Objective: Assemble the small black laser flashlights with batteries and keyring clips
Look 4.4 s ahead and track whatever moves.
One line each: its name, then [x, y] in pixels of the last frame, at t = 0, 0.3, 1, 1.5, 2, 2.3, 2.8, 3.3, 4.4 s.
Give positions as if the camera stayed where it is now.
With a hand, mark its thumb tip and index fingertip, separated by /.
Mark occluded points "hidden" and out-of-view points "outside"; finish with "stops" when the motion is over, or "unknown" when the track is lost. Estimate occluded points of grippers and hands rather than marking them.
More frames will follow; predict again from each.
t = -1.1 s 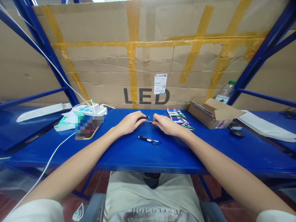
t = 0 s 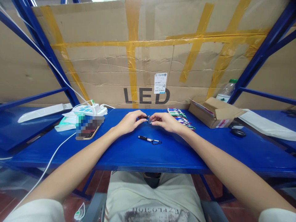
black laser flashlight: [144, 117] [144, 117] [144, 119] [144, 118] [145, 116] [144, 116] [144, 117] [146, 124] [148, 133]
black keyring clip: [150, 119] [150, 119] [150, 116] [151, 115] [151, 114] [151, 114] [152, 116] [154, 126] [156, 133]
left hand: [147, 119]/[147, 118] [147, 119]/[147, 118] [147, 121]/[146, 119] [148, 119]/[147, 117] [148, 119]/[148, 116] [148, 118]/[146, 115] [147, 119]/[145, 117] [147, 124]/[150, 124] [148, 133]/[148, 133]
right hand: [151, 124]/[149, 121] [152, 122]/[149, 120] [152, 119]/[151, 118] [152, 117]/[150, 117] [152, 116]/[149, 115] [152, 116]/[149, 115] [153, 118]/[152, 118] [155, 127]/[155, 127] [155, 133]/[157, 133]

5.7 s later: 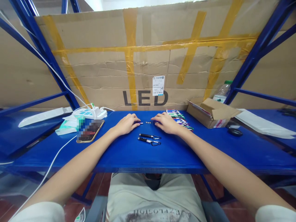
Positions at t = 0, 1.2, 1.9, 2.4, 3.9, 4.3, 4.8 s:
right hand: [155, 122]/[151, 120] [152, 126]/[151, 128] [152, 123]/[149, 123] [153, 125]/[153, 126] [154, 124]/[153, 126] [156, 125]/[156, 126] [157, 126]/[155, 125]

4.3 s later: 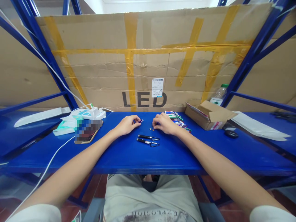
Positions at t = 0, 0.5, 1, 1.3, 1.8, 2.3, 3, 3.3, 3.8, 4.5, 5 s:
silver button battery: [154, 127] [153, 126] [150, 126] [149, 126] [149, 126] [151, 125] [149, 121] [148, 120] [149, 118] [147, 120] [147, 121]
left hand: [141, 124]/[140, 122] [140, 123]/[140, 122] [142, 123]/[140, 122] [144, 125]/[141, 122] [143, 125]/[141, 123] [144, 126]/[143, 123] [146, 126]/[147, 125] [146, 126]/[147, 124] [145, 126]/[147, 124] [148, 127]/[146, 125] [150, 129]/[147, 125]
right hand: [154, 127]/[155, 128] [156, 127]/[154, 127] [151, 130]/[150, 128] [151, 130]/[149, 128] [151, 130]/[150, 128] [154, 128]/[152, 126] [152, 122]/[150, 119] [150, 122]/[149, 120] [151, 121]/[149, 117] [147, 121]/[147, 118] [148, 122]/[148, 118]

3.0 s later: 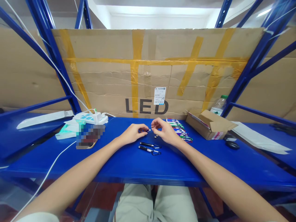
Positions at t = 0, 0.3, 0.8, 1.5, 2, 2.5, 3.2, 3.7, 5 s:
silver button battery: [155, 137] [155, 137] [155, 137] [155, 137] [155, 137] [155, 137] [155, 137] [154, 136] [153, 125]
right hand: [154, 130]/[152, 126] [152, 129]/[151, 127] [153, 128]/[151, 125] [150, 128]/[150, 125] [150, 129]/[150, 125] [150, 130]/[150, 126] [153, 129]/[150, 128] [155, 137]/[155, 138] [153, 127]/[153, 126]

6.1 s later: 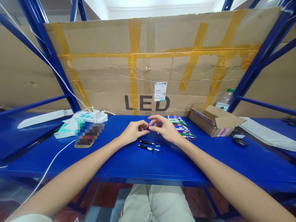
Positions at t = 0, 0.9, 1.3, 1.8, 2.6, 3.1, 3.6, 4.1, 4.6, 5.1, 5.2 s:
silver button battery: [158, 133] [157, 133] [156, 132] [154, 127] [151, 127] hidden hidden hidden hidden hidden hidden
flashlight end cap with ring: hidden hidden hidden hidden hidden hidden [157, 132] [155, 131] [153, 128] stops
right hand: [149, 127]/[148, 119] [158, 133]/[156, 133] [158, 132]/[157, 133] [156, 128]/[154, 128] [151, 129]/[150, 120] [159, 130]/[156, 131] [158, 132]/[158, 133] [157, 133]/[157, 133] [154, 127]/[155, 128] stops

